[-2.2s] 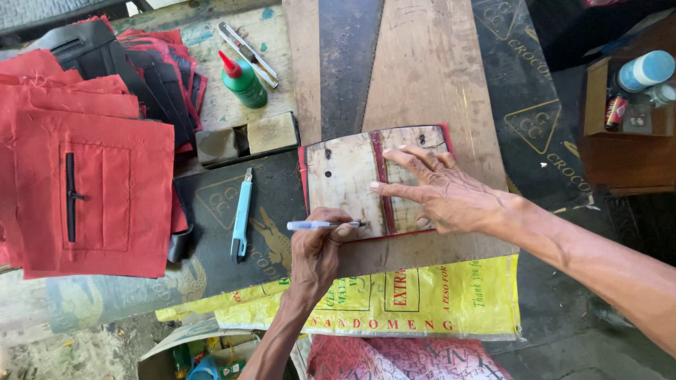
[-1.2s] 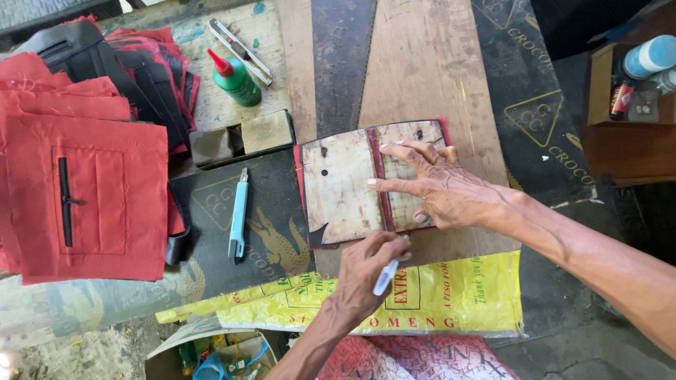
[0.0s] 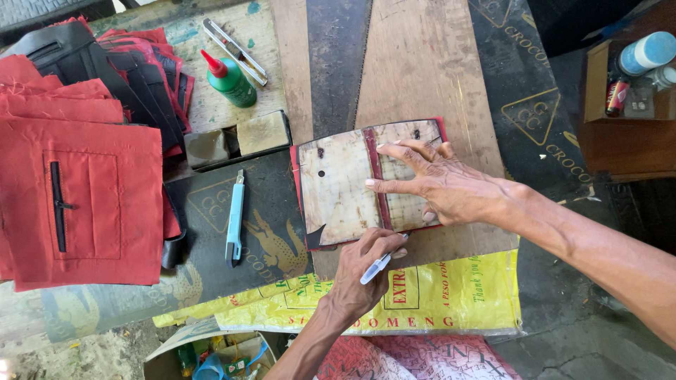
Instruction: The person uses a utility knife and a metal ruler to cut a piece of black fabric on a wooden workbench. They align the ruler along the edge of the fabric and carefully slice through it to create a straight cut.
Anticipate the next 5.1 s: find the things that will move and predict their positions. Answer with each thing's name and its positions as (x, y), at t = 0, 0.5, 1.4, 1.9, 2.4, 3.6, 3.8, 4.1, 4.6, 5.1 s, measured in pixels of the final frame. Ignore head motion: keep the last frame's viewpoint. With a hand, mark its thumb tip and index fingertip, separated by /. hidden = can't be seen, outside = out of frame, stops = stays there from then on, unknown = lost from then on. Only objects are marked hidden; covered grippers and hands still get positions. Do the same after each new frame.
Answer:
white ballpoint pen: (380, 264) (386, 269) (419, 259) (427, 262) (423, 262) (328, 252) (321, 259) (343, 272) (211, 237) (78, 254)
left hand: (382, 264)/(402, 239) (390, 269)/(408, 242) (420, 260)/(434, 235) (425, 265)/(444, 234) (420, 265)/(439, 234) (357, 243)/(364, 231) (348, 247)/(358, 235) (355, 266)/(370, 244) (299, 233)/(299, 242) (224, 239)/(215, 264)
right hand: (436, 210)/(366, 189) (436, 211)/(365, 189) (441, 207)/(366, 189) (438, 207)/(366, 189) (438, 205)/(366, 189) (437, 215)/(367, 190) (436, 214)/(365, 189) (434, 215)/(365, 189) (405, 199)/(372, 182) (393, 192)/(373, 125)

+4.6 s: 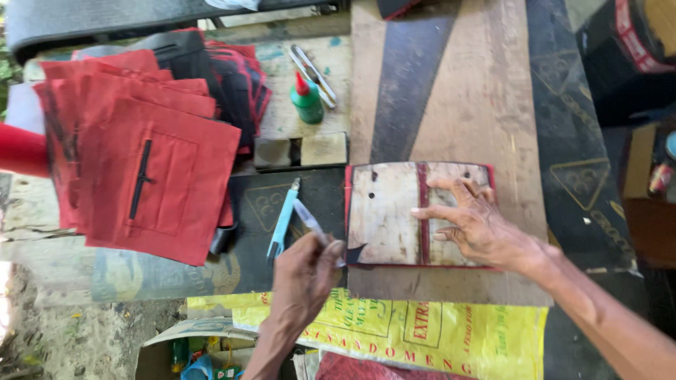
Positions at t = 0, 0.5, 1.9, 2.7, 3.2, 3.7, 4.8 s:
white ballpoint pen: (315, 227) (213, 232) stops
worn beige template with red center stripe: (421, 213) (428, 216) (607, 119) (545, 105) (530, 96) stops
light blue utility knife: (283, 220) (283, 220) (286, 226) (280, 219) (257, 194) (264, 184) (258, 173)
left hand: (339, 247)/(336, 256) (268, 238)/(253, 260) (289, 240)/(278, 220) (280, 231)/(276, 224) (265, 193)/(257, 166) (274, 187)/(269, 179) (260, 182)/(259, 176)
right hand: (440, 237)/(413, 215) (430, 229)/(424, 164) (665, 83)/outside (568, 119)/(583, 111) (372, 170)/(368, 149) (348, 154)/(343, 129) (348, 152)/(340, 126)

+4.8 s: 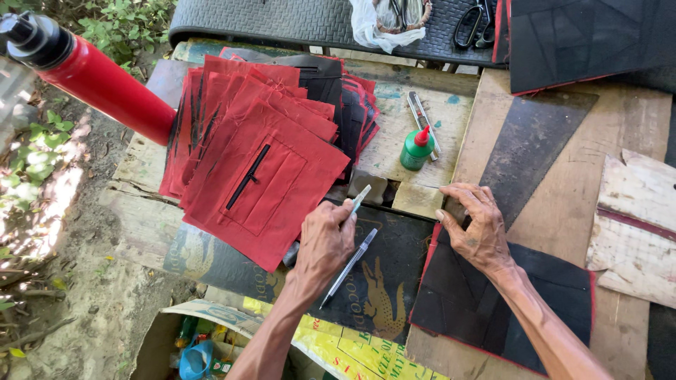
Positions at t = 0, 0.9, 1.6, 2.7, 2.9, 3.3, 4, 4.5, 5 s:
light blue utility knife: (354, 206) (357, 195) (364, 202) (358, 198) (356, 191) (357, 195) (368, 213) (362, 205) (353, 199)
left hand: (353, 214)/(352, 207) (352, 200)/(352, 200) (357, 210)/(354, 211) (356, 208)/(357, 201) (355, 200)/(353, 188) (355, 199)/(354, 192) (365, 224)/(364, 220) (356, 213)/(357, 214) (353, 201)/(350, 199)
right hand: (441, 215)/(443, 190) (440, 218)/(443, 194) (440, 214)/(442, 191) (435, 222)/(438, 188) (426, 232)/(440, 176) (422, 234)/(437, 176) (426, 224)/(425, 196) stops

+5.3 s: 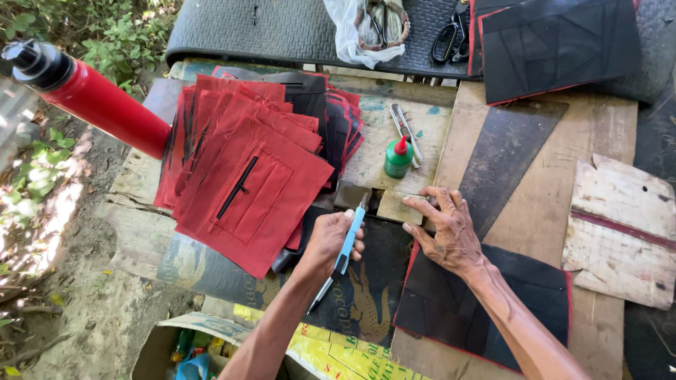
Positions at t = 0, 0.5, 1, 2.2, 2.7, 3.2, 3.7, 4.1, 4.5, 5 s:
light blue utility knife: (351, 235) (348, 223) (347, 201) (343, 213) (334, 208) (348, 218) (345, 215) (351, 220) (353, 220) (339, 209)
left hand: (350, 209)/(360, 224) (351, 207)/(355, 213) (343, 208)/(340, 208) (339, 226)/(340, 223) (332, 217)/(332, 212) (347, 231)/(343, 230) (343, 226)/(340, 224) (350, 230)/(348, 229) (350, 233)/(347, 233) (338, 218)/(335, 218)

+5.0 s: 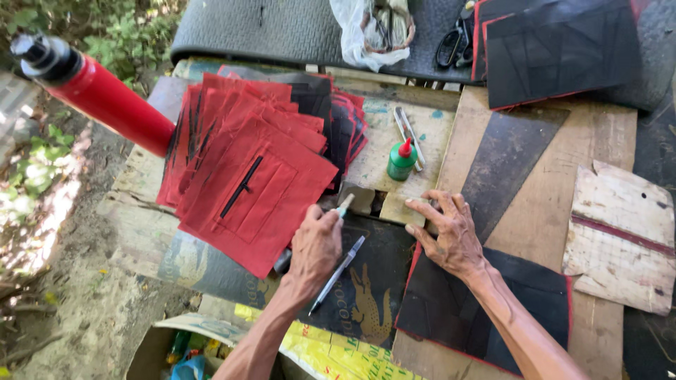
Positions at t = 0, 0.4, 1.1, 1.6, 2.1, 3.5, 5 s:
light blue utility knife: (341, 210) (348, 215) (342, 211) (354, 219) (345, 208) (353, 218) (347, 234)
left hand: (340, 220)/(336, 219) (344, 225)/(341, 225) (340, 222)/(335, 226) (352, 232)/(348, 231) (340, 220)/(334, 223) (349, 229)/(346, 230) (346, 223)/(355, 238)

